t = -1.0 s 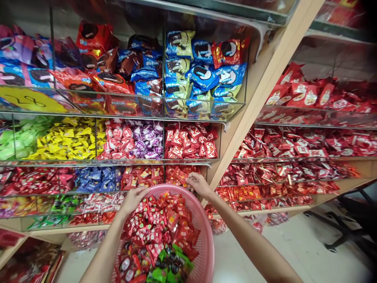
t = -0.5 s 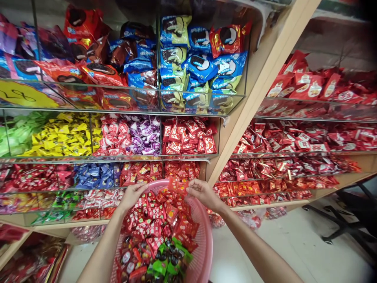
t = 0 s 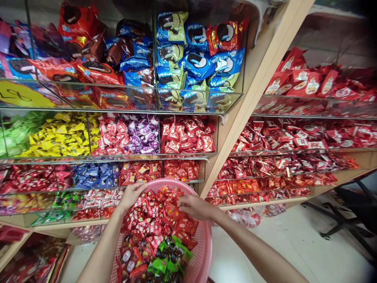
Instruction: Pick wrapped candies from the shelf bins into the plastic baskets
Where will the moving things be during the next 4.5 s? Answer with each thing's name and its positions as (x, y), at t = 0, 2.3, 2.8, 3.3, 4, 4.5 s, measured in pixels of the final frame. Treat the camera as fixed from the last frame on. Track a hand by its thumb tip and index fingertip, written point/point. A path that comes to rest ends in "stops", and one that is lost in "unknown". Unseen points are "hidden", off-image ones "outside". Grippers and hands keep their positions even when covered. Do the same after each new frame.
pink plastic basket of candies: (161, 235) (163, 223) (163, 224) (162, 225) stops
right hand: (180, 208)/(181, 213) (170, 166)/(168, 161) (172, 171)/(170, 166) unknown

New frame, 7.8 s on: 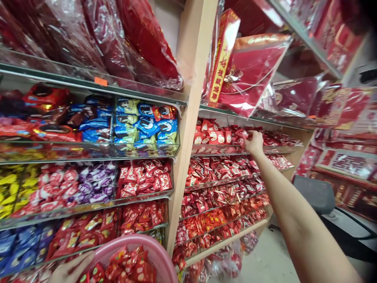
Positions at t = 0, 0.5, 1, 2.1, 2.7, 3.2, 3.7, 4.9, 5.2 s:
red-orange wrapped candy: hidden hidden hidden hidden (152, 223) (143, 247) (139, 282) hidden hidden
right hand: (246, 140)/(247, 132) (238, 142)/(241, 138) (231, 153)/(234, 147) (149, 223)/(150, 226) (154, 221)/(155, 225) (155, 243)/(157, 246) (151, 268)/(149, 274) (165, 248)/(165, 245) (147, 231)/(147, 230)

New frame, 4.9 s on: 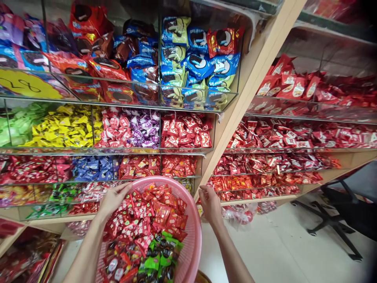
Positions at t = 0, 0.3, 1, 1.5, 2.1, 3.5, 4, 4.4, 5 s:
red-orange wrapped candy: hidden hidden (183, 169) (187, 180) (187, 190) hidden hidden hidden hidden
red-orange wrapped candy: hidden hidden hidden hidden hidden hidden hidden (186, 165) (175, 183)
left hand: (131, 186)/(130, 184) (129, 187)/(128, 184) (125, 190)/(125, 188) (127, 189)/(127, 186) (127, 189)/(126, 187) (125, 190)/(124, 188) (122, 191)/(121, 188) (123, 191)/(122, 188) (127, 187)/(126, 185)
right hand: (200, 190)/(199, 188) (183, 175)/(183, 175) (186, 167)/(184, 169) (188, 174)/(188, 174) (183, 187)/(182, 185) (182, 187)/(180, 190) (186, 172)/(187, 170) (187, 170)/(186, 169) (179, 177)/(176, 173)

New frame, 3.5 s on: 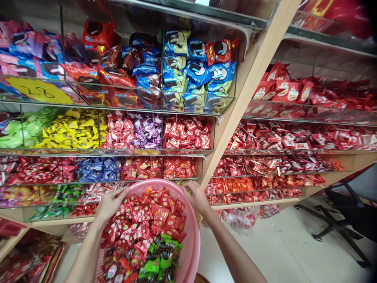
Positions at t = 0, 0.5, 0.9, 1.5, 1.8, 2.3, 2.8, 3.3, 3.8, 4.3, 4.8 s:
pink plastic basket of candies: (147, 237) (145, 236) (145, 235) (148, 234) (147, 234) (147, 233) (148, 231) (146, 228) (147, 230) (147, 232) (146, 234)
red-orange wrapped candy: hidden hidden (187, 166) (176, 183) hidden hidden hidden hidden hidden hidden hidden
red-orange wrapped candy: hidden hidden hidden hidden hidden hidden hidden hidden (185, 171) (172, 186) (168, 192)
right hand: (183, 188)/(181, 190) (187, 174)/(188, 172) (188, 171)/(186, 170) (179, 178)/(177, 173) (175, 190)/(166, 178) (174, 192)/(163, 186) (189, 168)/(189, 169) (186, 166)/(185, 168) (191, 170)/(190, 173) (178, 185)/(180, 190) (174, 187)/(175, 192)

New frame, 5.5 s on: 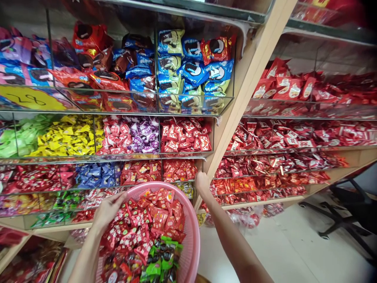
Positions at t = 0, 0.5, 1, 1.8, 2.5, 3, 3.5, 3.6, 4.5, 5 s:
red-orange wrapped candy: hidden (190, 176) (184, 185) (162, 198) hidden hidden hidden hidden hidden hidden
red-orange wrapped candy: hidden hidden hidden hidden hidden hidden hidden (192, 169) (196, 189) (194, 198)
left hand: (126, 195)/(125, 193) (126, 193)/(125, 191) (129, 192)/(128, 190) (129, 192)/(128, 190) (133, 191)/(131, 189) (128, 194)/(126, 192) (125, 195)/(123, 193) (125, 195)/(123, 193) (130, 192)/(128, 191) (131, 191)/(129, 190)
right hand: (201, 176)/(199, 174) (194, 177)/(193, 176) (191, 194)/(189, 189) (168, 204)/(162, 198) (174, 198)/(168, 191) (194, 169)/(189, 167) unknown

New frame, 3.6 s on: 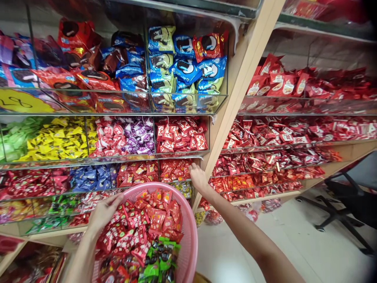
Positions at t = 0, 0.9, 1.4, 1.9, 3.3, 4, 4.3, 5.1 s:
red-orange wrapped candy: (189, 168) (192, 189) (190, 198) (191, 203) (174, 208) (150, 184) (153, 189) (158, 190)
left hand: (122, 197)/(120, 195) (126, 194)/(124, 193) (127, 193)/(125, 192) (127, 194)/(125, 192) (126, 195)/(124, 193) (130, 192)/(129, 191) stops
right hand: (193, 172)/(188, 171) (191, 199)/(193, 195) (183, 206)/(186, 194) (182, 206)/(182, 198) (175, 211)/(178, 215) (156, 180)/(150, 182) (158, 182)/(152, 184) (164, 180)/(161, 181)

